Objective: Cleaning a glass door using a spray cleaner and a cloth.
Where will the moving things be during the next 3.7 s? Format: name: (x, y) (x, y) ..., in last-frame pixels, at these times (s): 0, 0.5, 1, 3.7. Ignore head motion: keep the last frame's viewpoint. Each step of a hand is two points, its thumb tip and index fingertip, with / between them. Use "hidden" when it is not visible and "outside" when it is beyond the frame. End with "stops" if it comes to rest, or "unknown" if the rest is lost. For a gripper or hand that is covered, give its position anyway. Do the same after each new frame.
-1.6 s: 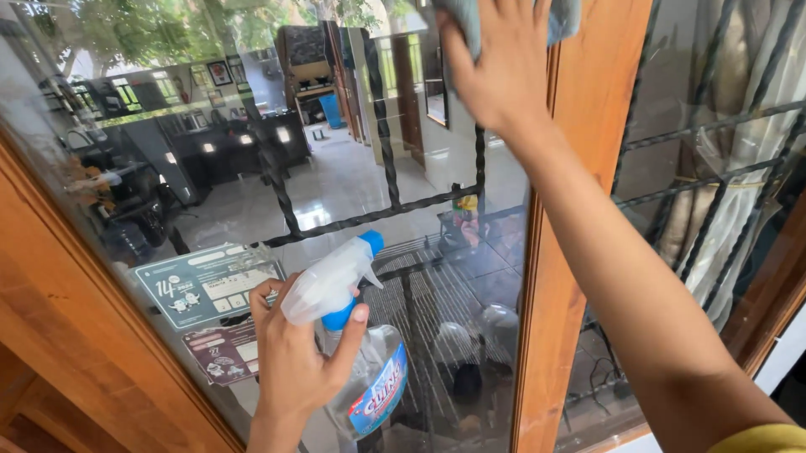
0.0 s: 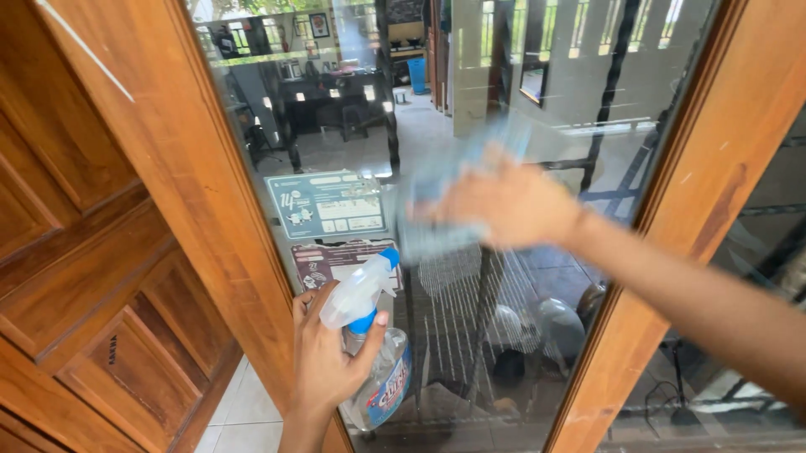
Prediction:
clear spray bottle with blue nozzle: (370, 344) (339, 339) (251, 289) (173, 194)
light blue cleaning cloth: (460, 189) (401, 183) hidden outside
left hand: (384, 316)/(365, 292) (353, 305)/(335, 275) (272, 256)/(256, 220) (188, 154)/(180, 120)
right hand: (470, 201)/(406, 210) (431, 244)/(364, 237) outside outside

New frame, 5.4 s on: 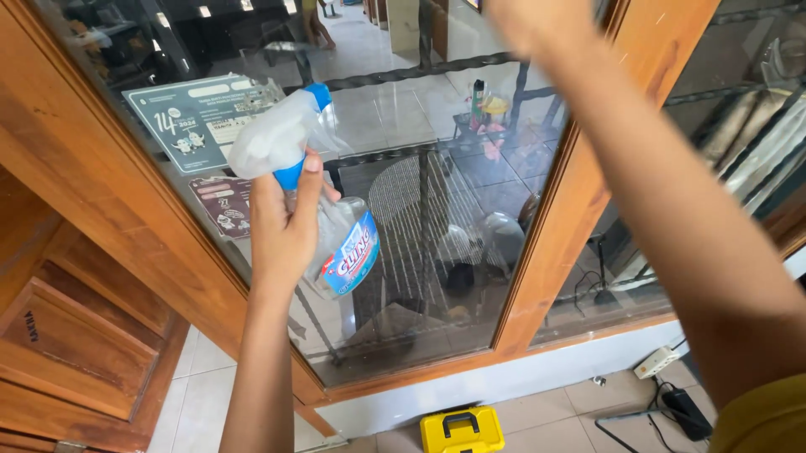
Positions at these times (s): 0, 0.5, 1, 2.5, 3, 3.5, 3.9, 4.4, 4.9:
clear spray bottle with blue nozzle: (315, 201) (305, 203) (320, 266) (322, 269) (340, 295) (337, 291) (342, 295) (346, 298) (342, 302)
light blue cleaning cloth: hidden (447, 149) (473, 38) (523, 32) (464, 250) (541, 24) (478, 241) (542, 69) (479, 245)
left hand: (317, 159)/(314, 154) (307, 161)/(299, 143) (325, 223)/(319, 215) (328, 232)/(323, 222) (346, 261)/(340, 250) (343, 258)/(338, 248) (347, 262)/(340, 246) (352, 264)/(347, 252) (349, 268)/(339, 251)

